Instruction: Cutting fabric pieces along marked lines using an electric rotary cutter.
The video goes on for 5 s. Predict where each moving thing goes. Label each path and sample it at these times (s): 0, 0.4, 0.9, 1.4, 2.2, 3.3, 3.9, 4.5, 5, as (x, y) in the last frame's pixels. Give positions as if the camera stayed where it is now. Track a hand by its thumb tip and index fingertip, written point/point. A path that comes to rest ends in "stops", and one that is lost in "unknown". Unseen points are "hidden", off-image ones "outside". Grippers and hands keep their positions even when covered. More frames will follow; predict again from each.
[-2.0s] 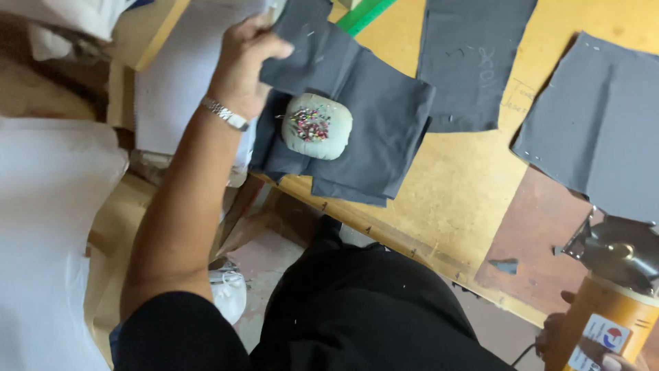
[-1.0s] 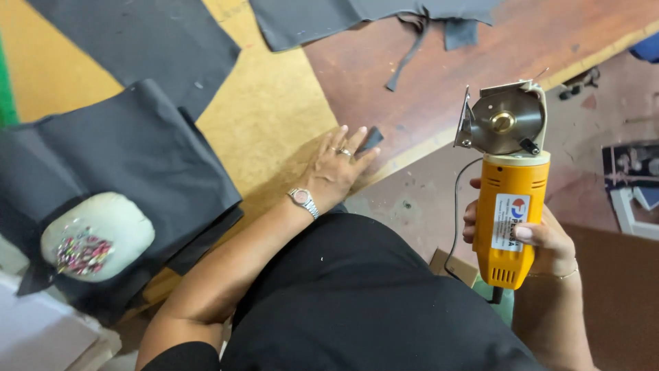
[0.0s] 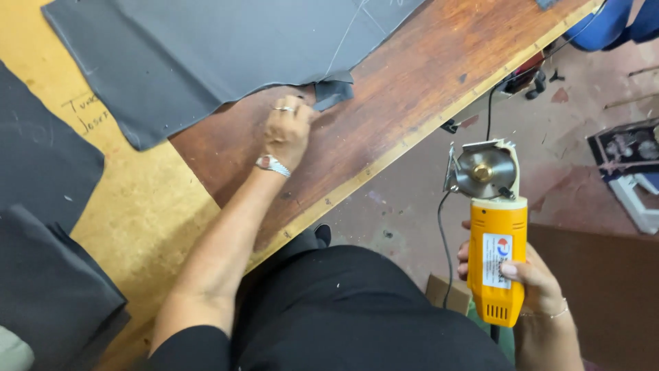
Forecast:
yellow electric rotary cutter: (495, 232) (534, 210) (657, 190) outside (649, 77) (489, 49) (468, 46) (454, 34) (445, 25)
narrow gray fabric scrap with a square end: (329, 93) (325, 79) (442, 180) hidden hidden hidden hidden hidden hidden
left hand: (307, 105)/(307, 112) (329, 81)/(332, 82) (474, 161)/(487, 159) (640, 68)/(613, 72) (369, 105)/(370, 109) (366, 44)/(367, 37) (385, 14)/(384, 23) (376, 21)/(366, 10) (383, 32)/(365, 11)
right hand: (504, 265)/(468, 224) (546, 247)/(503, 204) outside/(622, 187) outside outside/(604, 86) (492, 68)/(481, 70) (467, 66)/(470, 55) (456, 54)/(459, 41) (447, 47)/(454, 35)

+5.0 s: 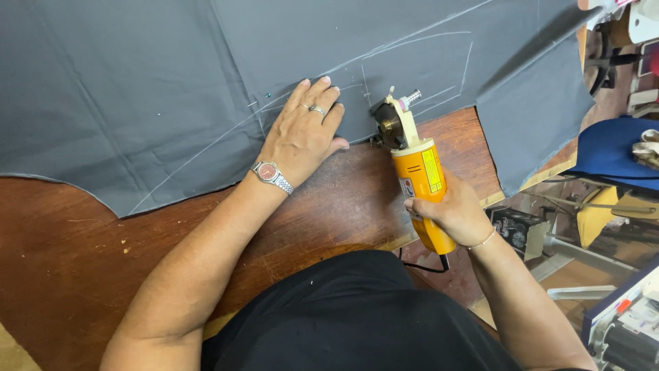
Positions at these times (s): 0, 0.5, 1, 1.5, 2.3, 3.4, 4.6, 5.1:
yellow electric rotary cutter: (417, 172) (413, 150) (410, 128) (407, 114) (435, 235) (476, 77) (432, 52) (412, 52)
left hand: (349, 143)/(338, 108) (350, 143)/(338, 108) (349, 142)/(338, 107) (349, 143)/(338, 108) (347, 148)/(338, 115) (365, 122)/(373, 121) (366, 123)/(365, 141) (359, 131)/(365, 149)
right hand: (407, 202)/(421, 185) (404, 181)/(418, 165) (399, 160)/(411, 143) (395, 148)/(407, 131) (423, 274)/(429, 255) (503, 106)/(477, 79) (461, 81)/(438, 54) (442, 81)/(423, 53)

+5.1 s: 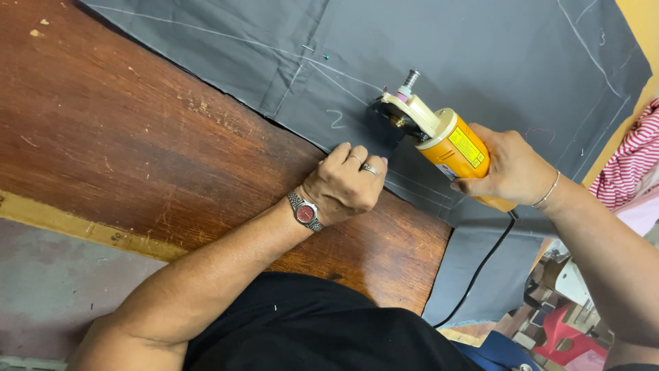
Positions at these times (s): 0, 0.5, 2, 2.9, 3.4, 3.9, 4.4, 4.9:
yellow electric rotary cutter: (450, 146) (432, 125) (397, 88) (368, 69) (345, 56) (315, 41) (268, 21) outside
left hand: (378, 155)/(364, 178) (355, 165)/(361, 185) (341, 214)/(343, 142) (338, 213)/(342, 143) (339, 214)/(345, 143) (333, 207)/(335, 141) stops
right hand: (455, 186)/(456, 154) (436, 169)/(440, 136) (403, 138)/(404, 97) (378, 120)/(372, 73) (360, 110)/(353, 61) (332, 97)/(327, 42) (293, 83)/(284, 25) (201, 65)/(204, 7)

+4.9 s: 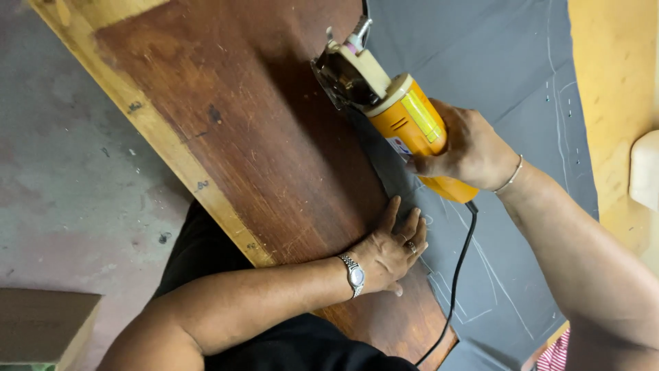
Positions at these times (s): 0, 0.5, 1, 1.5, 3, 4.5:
yellow electric rotary cutter: (406, 118) (623, 297) outside outside (354, 334) outside
gray fabric piece marked 2: (430, 227) (434, 224) (441, 290) (426, 277) (426, 271) (434, 302)
tapered gray fabric offcut: (387, 160) (392, 159) (379, 257) (379, 236) (401, 234) (348, 318)
left hand: (401, 288)/(425, 244) (412, 235)/(408, 237) (422, 311)/(396, 305) (375, 265)/(372, 257) (374, 258)/(367, 256) (373, 334)/(372, 331)
right hand: (405, 172)/(416, 138) (604, 353)/(572, 273) outside outside (326, 354)/(352, 339) outside

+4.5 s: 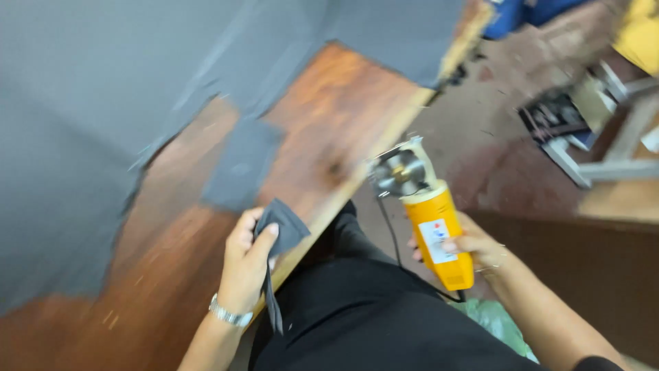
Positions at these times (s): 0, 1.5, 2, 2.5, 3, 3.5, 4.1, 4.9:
yellow electric rotary cutter: (430, 216) hidden hidden (342, 173) (353, 229) (412, 156) (401, 115) (358, 102)
gray fabric piece marked 2: (243, 167) (252, 139) (134, 344) outside hidden hidden hidden hidden
left hand: (277, 224)/(280, 218) (252, 155)/(208, 148) (142, 352)/(111, 353) outside (104, 288)/(103, 301) (121, 230)/(129, 230) (259, 109)/(252, 98) (288, 88)/(263, 41)

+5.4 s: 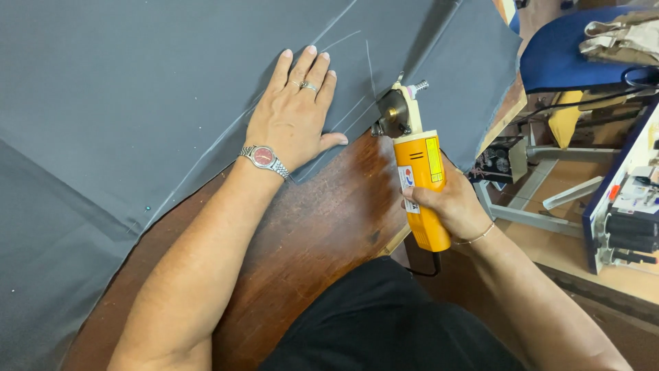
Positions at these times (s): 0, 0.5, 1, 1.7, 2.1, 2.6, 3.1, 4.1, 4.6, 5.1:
yellow electric rotary cutter: (418, 167) (416, 143) (411, 113) (408, 77) (417, 120) (540, 215) outside (455, 8) (438, 3) outside
left hand: (345, 141)/(332, 73) (347, 142)/(331, 72) (345, 141)/(329, 75) (346, 141)/(328, 75) (345, 139)/(327, 74) (346, 141)/(334, 82) (355, 121)/(364, 97) (382, 97)/(385, 96) (376, 113)/(376, 101) (375, 118)/(375, 102)
right hand: (406, 191)/(411, 168) (404, 165)/(407, 152) (390, 139)/(401, 127) (385, 100)/(394, 93) (400, 150)/(406, 136) (548, 241)/(521, 223) (621, 24)/outside (483, 34)/(448, 20) (460, 35)/(438, 5) (457, 27)/outside

